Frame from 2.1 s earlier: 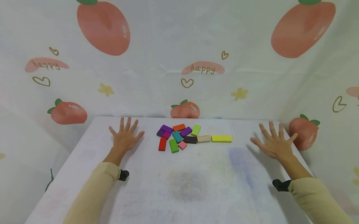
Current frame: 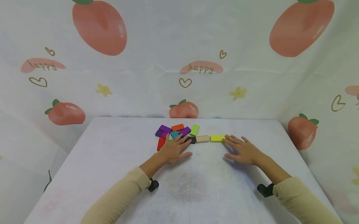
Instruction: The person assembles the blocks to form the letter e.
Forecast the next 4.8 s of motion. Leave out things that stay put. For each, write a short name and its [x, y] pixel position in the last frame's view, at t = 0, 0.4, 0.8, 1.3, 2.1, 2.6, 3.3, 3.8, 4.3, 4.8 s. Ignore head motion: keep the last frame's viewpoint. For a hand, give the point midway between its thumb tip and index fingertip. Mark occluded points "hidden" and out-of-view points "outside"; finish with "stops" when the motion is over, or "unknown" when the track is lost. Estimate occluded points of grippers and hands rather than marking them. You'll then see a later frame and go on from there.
long yellow block: [220, 139] [221, 140] [221, 146] [220, 156] [217, 164] stops
dark brown block: [191, 139] [192, 144] [193, 148] [196, 154] [200, 165] stops
small pink block: [180, 147] [180, 147] [180, 147] [180, 147] [180, 147] [180, 147] [180, 147] [181, 150] [182, 152] [184, 160]
right hand: [223, 148] [224, 152] [225, 158] [225, 169] [223, 179] stops

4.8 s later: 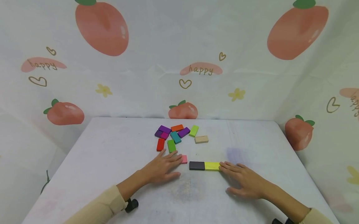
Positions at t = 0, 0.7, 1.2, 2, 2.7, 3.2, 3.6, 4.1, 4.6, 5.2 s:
small pink block: [183, 159] [185, 164] stops
plain wooden block: [201, 139] [201, 139] [201, 139] [201, 139] [201, 139] [204, 139] [205, 139] [207, 140] [214, 143] [220, 150]
left hand: [180, 168] [180, 173] [182, 174] [185, 173] [196, 150] [206, 148] [206, 145] [208, 148] [215, 152] [220, 160]

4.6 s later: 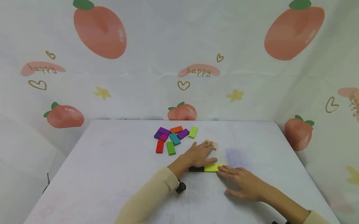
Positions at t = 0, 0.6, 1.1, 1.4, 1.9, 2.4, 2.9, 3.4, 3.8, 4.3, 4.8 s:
plain wooden block: [213, 144] [219, 151] [222, 155] [223, 156] [225, 158] [225, 158] [224, 157] stops
left hand: [215, 153] [219, 161] [223, 166] unknown

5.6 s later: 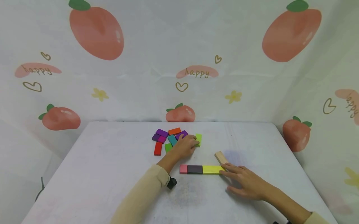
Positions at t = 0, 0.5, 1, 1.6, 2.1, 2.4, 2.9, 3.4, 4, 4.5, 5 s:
light lime block: [199, 140] [205, 145] [207, 145] [208, 145] stops
left hand: [196, 146] [199, 148] [203, 150] [206, 151] [206, 151] [207, 151] [208, 153] [209, 153] [196, 141] [183, 142] [183, 143]

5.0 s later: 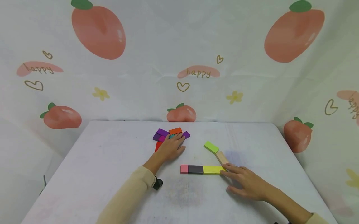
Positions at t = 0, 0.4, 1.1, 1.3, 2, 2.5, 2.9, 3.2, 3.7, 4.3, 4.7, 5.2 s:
purple block: [186, 135] [192, 141] [195, 142] stops
teal block: [172, 136] [172, 136] [172, 136] [172, 136] [172, 136] [172, 136] [172, 136] [172, 136] [172, 136] [176, 142] [178, 143] [180, 145]
left hand: [184, 143] [188, 145] [191, 145] [192, 145] [195, 144] [195, 144] [195, 144] [195, 144] [177, 140] [174, 145] [177, 147] [178, 149]

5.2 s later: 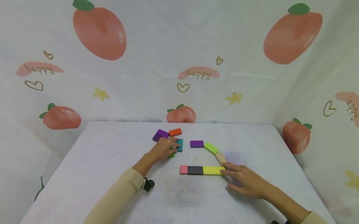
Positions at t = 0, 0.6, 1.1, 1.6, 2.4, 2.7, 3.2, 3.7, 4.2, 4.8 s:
green block: [171, 156] [171, 156] [171, 156] [171, 156] [171, 156] [171, 156] [167, 155] [168, 163] [174, 166] [176, 164]
left hand: [178, 150] [180, 152] [180, 153] [180, 153] [179, 152] [171, 151] [167, 157] [168, 165] [172, 168] [174, 168]

